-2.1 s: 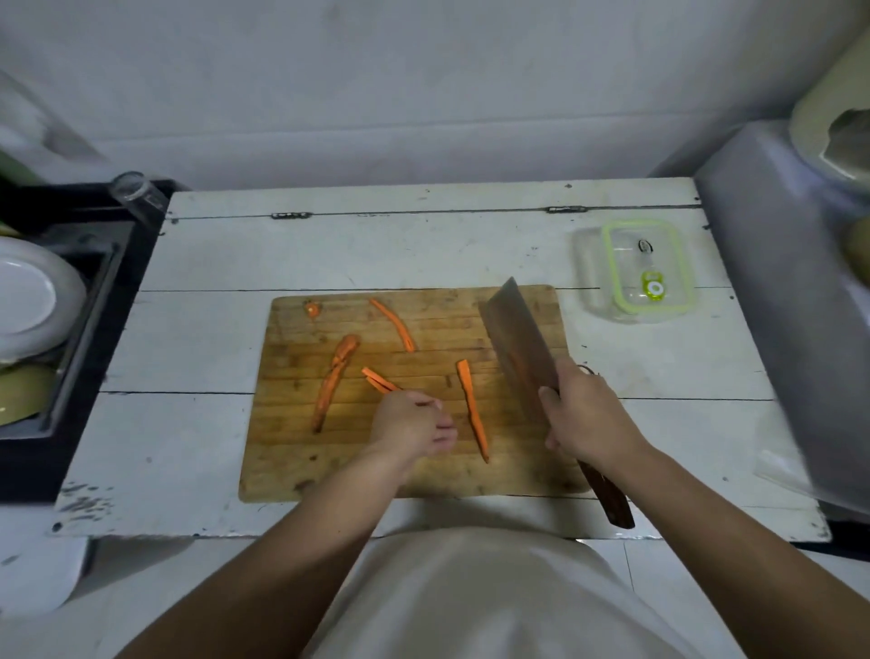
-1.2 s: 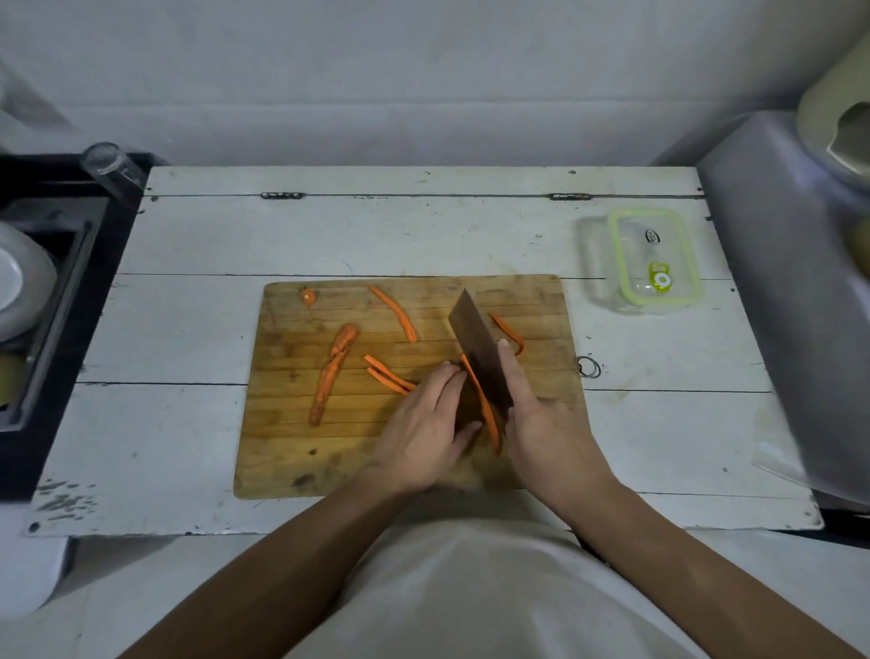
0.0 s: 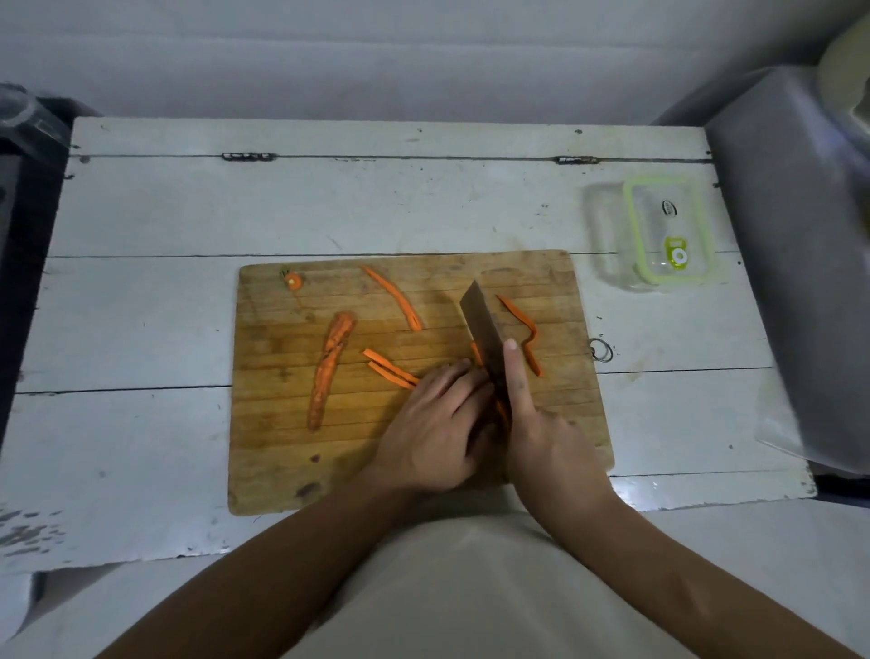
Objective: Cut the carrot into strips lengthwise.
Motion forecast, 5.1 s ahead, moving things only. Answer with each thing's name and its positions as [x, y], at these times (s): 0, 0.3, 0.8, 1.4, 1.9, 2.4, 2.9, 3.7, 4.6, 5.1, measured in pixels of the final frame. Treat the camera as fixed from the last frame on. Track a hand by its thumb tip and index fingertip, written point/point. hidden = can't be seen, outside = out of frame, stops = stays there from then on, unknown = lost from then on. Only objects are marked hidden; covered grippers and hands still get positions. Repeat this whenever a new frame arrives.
cleaver with wooden handle: [492, 351] [487, 343] [484, 344] [519, 409] [572, 409] [644, 353] [616, 345] [600, 356] [652, 378] [625, 363]
straight carrot slice: [491, 386] [480, 362] [483, 366] [501, 413] [501, 408] [517, 404] [497, 351] hidden hidden hidden
bent carrot slice: [530, 333] [530, 333] [530, 333] [530, 333] [530, 333] [530, 333] [530, 333] [530, 333] [497, 329] [449, 370]
bunch of thin carrot strips: [393, 370] [393, 370] [393, 370] [393, 370] [393, 370] [393, 370] [393, 370] [416, 389] [448, 401] [448, 401]
left hand: [488, 421]/[487, 384] [494, 423]/[494, 383] [495, 423]/[496, 385] [492, 425]/[491, 392] [481, 423]/[489, 394] [511, 397]/[514, 408] [457, 344]/[471, 346] [416, 403]/[436, 377] [499, 323]/[482, 324] [409, 366]/[433, 369]
right hand: [529, 429]/[524, 340] [526, 426]/[518, 338] [517, 414]/[515, 328] [556, 491]/[553, 395] [591, 433]/[600, 348] [648, 367]/[656, 300] [619, 360]/[625, 295] [604, 371]/[612, 303] [658, 396]/[671, 327] [633, 378]/[638, 311]

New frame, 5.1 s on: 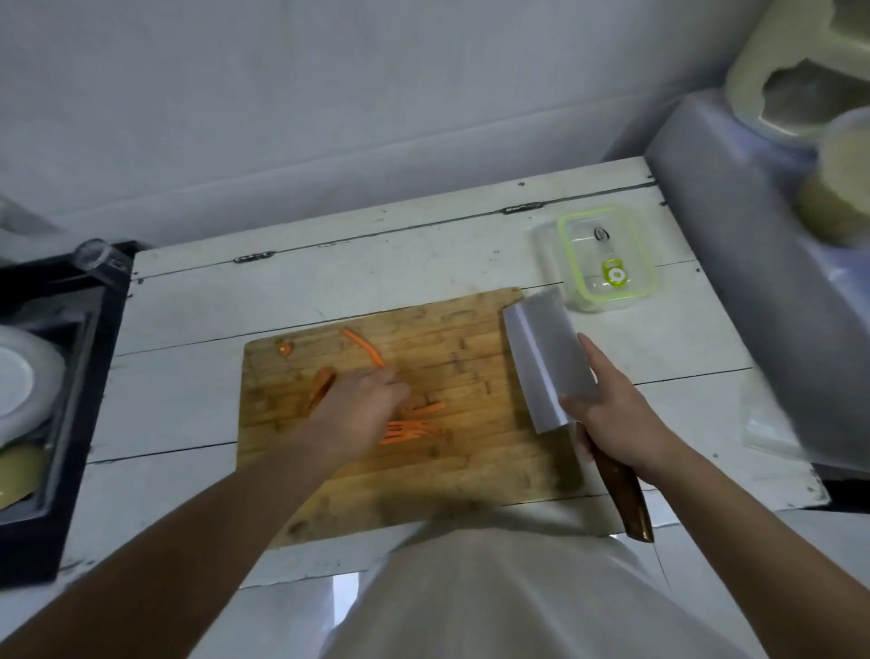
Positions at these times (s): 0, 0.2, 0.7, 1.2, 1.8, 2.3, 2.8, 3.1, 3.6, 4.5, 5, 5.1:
cleaver with wooden handle: [559, 380] [548, 384] [547, 391] [564, 375] [537, 381] [503, 373] [560, 373] [541, 393] [466, 390] [459, 392] stops
bent carrot slice: [415, 409] [404, 414] [412, 409] [477, 369] [481, 392] [478, 395] [472, 406] [464, 395] [461, 398] stops
left hand: [376, 409]/[397, 409] [382, 419]/[401, 400] [418, 376]/[421, 380] [475, 371]/[470, 371] [456, 414]/[466, 421] [474, 398]/[476, 375] [449, 387]/[468, 378] [428, 369]/[449, 354] [453, 423]/[443, 377] [454, 420]/[441, 374] [455, 419]/[447, 378] [455, 418]/[448, 381]
right hand: [569, 393]/[560, 331] [559, 397]/[549, 335] [560, 406]/[554, 338] [578, 402]/[572, 378] [546, 402]/[551, 377] [510, 395]/[508, 361] [572, 396]/[570, 375] [557, 421]/[552, 388] [506, 429]/[486, 392] [502, 432]/[482, 400] [505, 436]/[483, 408] [504, 434]/[483, 408]

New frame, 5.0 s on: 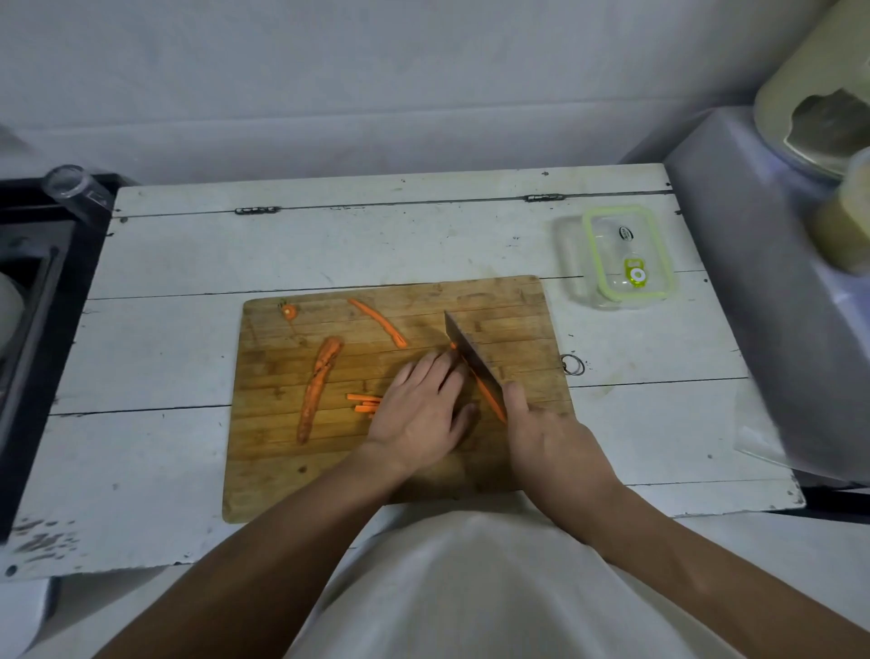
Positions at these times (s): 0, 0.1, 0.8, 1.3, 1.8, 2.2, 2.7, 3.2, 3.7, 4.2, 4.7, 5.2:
cleaver with wooden handle: [483, 375] [483, 376] [486, 374] [485, 372] [484, 370] [467, 344] [484, 361] [491, 374] [508, 356] [545, 316] [603, 333] [592, 353]
bent carrot slice: [480, 385] [481, 386] [478, 381] [475, 379] [474, 376] [475, 380] [477, 384] [476, 378] [477, 380] [477, 380] [521, 365] [487, 400]
left hand: [472, 401]/[464, 359] [472, 400]/[465, 362] [483, 447]/[486, 405] [491, 446]/[493, 409] [487, 447]/[491, 411] [487, 448]/[487, 422] [487, 452]/[489, 416] [485, 445]/[491, 413] [486, 448]/[493, 415] [493, 411]/[502, 400] [507, 354]/[528, 345] [485, 398]/[480, 394]
right hand: [529, 421]/[508, 391] [527, 419]/[508, 391] [526, 418]/[512, 392] [518, 414]/[508, 389] [521, 417]/[510, 394] [499, 384]/[486, 358] [512, 398]/[506, 380] [530, 419]/[515, 395] [529, 390]/[533, 379] [561, 337]/[555, 319] [618, 357]/[608, 337] [603, 373]/[593, 356]

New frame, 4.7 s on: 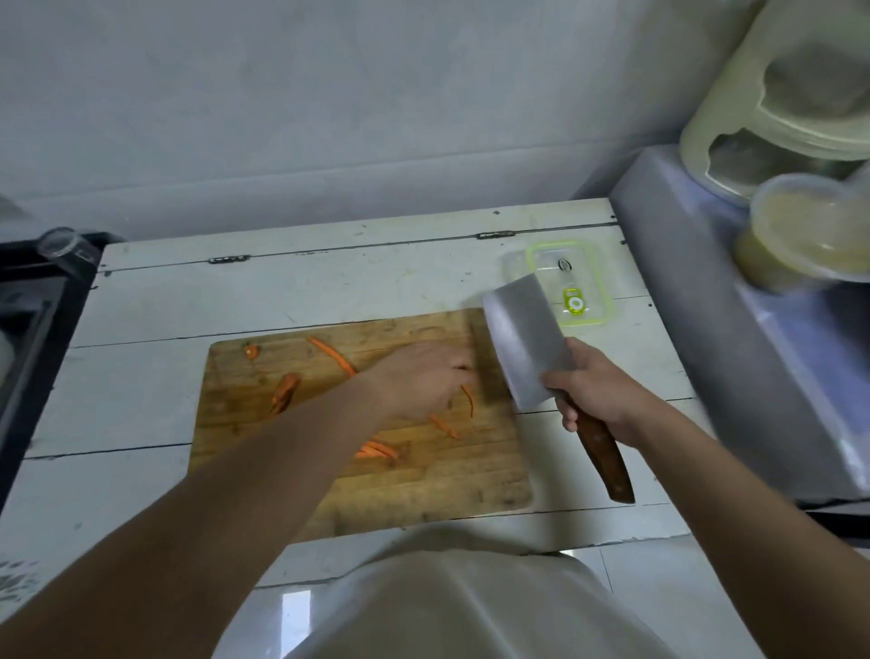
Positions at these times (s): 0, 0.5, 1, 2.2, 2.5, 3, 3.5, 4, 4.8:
cleaver with wooden handle: [534, 360] [526, 380] [481, 394] [475, 397] [467, 398] [472, 387] [475, 389] [476, 393] [511, 372]
bent carrot slice: [465, 394] [432, 429] hidden hidden hidden hidden hidden hidden hidden
curved carrot slice: [336, 356] [336, 356] [336, 356] [336, 356] [336, 356] [336, 356] [336, 356] [328, 366] [427, 383]
bunch of thin carrot strips: [377, 450] [377, 450] [371, 442] [363, 437] [345, 446] [347, 440] [366, 438] [356, 440] [356, 440]
left hand: [453, 384]/[475, 374] [432, 427]/[428, 423] [371, 460]/[377, 418] [366, 442]/[369, 405] [333, 386]/[342, 382] [349, 444]/[342, 423] [367, 439]/[378, 411] [320, 366]/[326, 358] [428, 366]/[421, 396]
right hand: [549, 383]/[539, 364] [537, 399]/[528, 383] [492, 408]/[485, 393] [491, 416]/[493, 410] [482, 422]/[481, 402] [486, 409]/[487, 389] [490, 413]/[489, 396] [494, 420]/[493, 409] [526, 395]/[525, 386]

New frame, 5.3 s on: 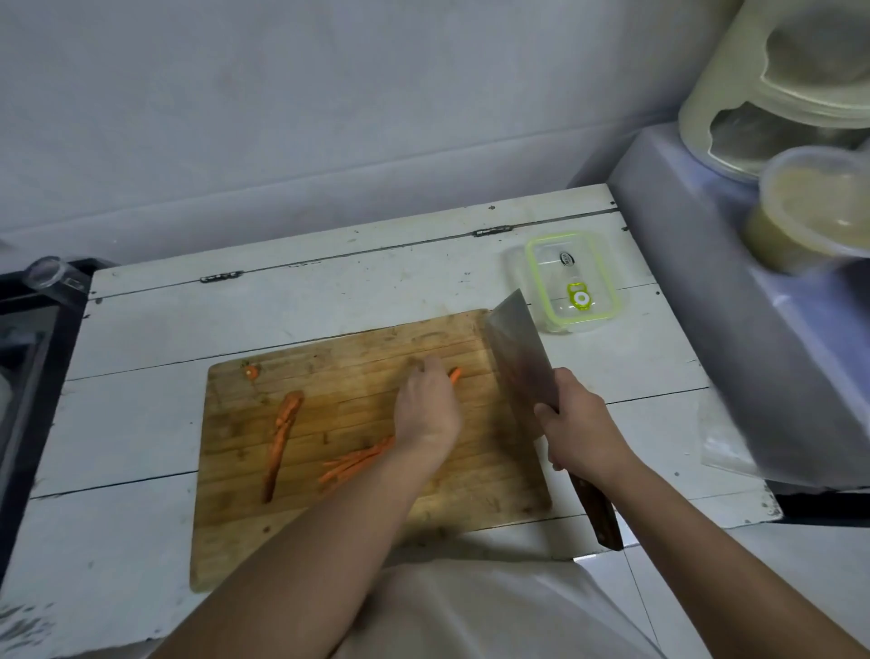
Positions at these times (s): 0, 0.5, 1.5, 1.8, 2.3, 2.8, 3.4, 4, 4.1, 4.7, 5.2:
cleaver with wooden handle: [530, 378] [538, 378] [518, 392] [496, 413] [485, 404] [479, 410] [520, 387] [384, 377] [378, 375] [368, 380] [357, 379]
curved carrot slice: [453, 380] [460, 399] [466, 417] [460, 406] [463, 411] [458, 413] [373, 366] [357, 394] [357, 394] [342, 387] [340, 386]
left hand: [440, 390]/[438, 371] [456, 408]/[449, 403] [455, 443]/[457, 437] [455, 411]/[459, 405] [452, 414]/[448, 417] [450, 414]/[449, 416] [367, 371]/[361, 382] [361, 424]/[350, 399] [363, 423]/[350, 400] [353, 442]/[354, 404] [357, 446]/[358, 408]
right hand: [545, 401]/[545, 397] [555, 399]/[554, 391] [546, 413]/[541, 404] [520, 438]/[514, 417] [515, 438]/[510, 420] [511, 444]/[504, 426] [537, 407]/[532, 400] [398, 389]/[393, 375] [391, 389]/[386, 377] [379, 390]/[381, 367] [372, 396]/[375, 382]

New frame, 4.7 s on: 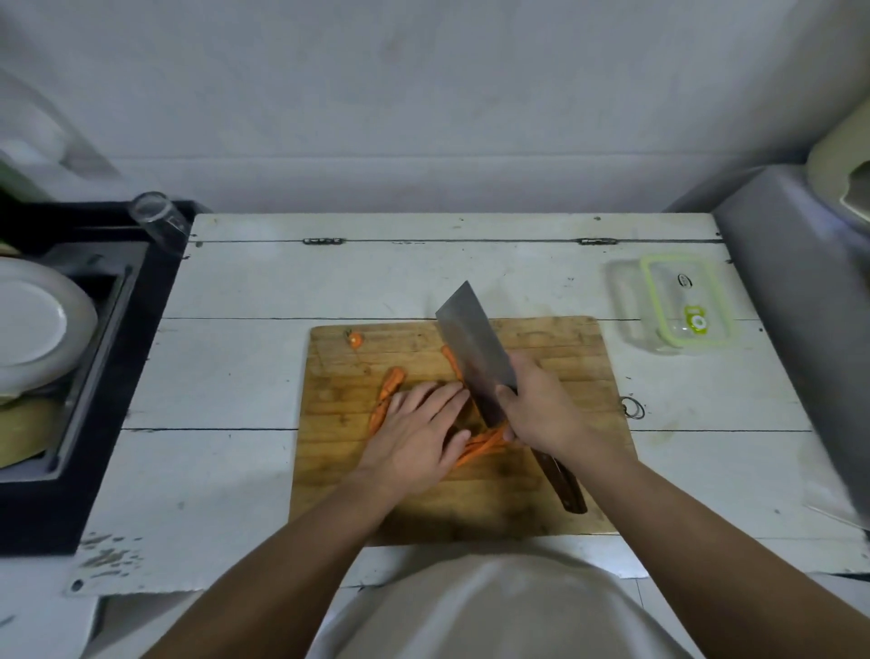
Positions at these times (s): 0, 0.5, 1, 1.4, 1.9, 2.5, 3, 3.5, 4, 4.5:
cleaver with wooden handle: [487, 367] [477, 364] [477, 362] [483, 360] [466, 358] [466, 360] [458, 356] [454, 351] [455, 356] [469, 361]
left hand: [465, 426]/[461, 389] [467, 431]/[463, 394] [468, 434]/[465, 400] [469, 433]/[466, 398] [468, 433]/[466, 399] [441, 343]/[454, 310] [423, 323]/[440, 329] [451, 426]/[460, 381] [454, 417]/[446, 377] [395, 412]/[385, 389]
right hand: [500, 379]/[499, 357] [491, 384]/[494, 371] [492, 383]/[492, 373] [502, 385]/[501, 374] [485, 389]/[483, 378] [486, 396]/[478, 368] [481, 400]/[472, 368] [478, 390]/[468, 365] [479, 398]/[473, 373] [494, 398]/[488, 370]

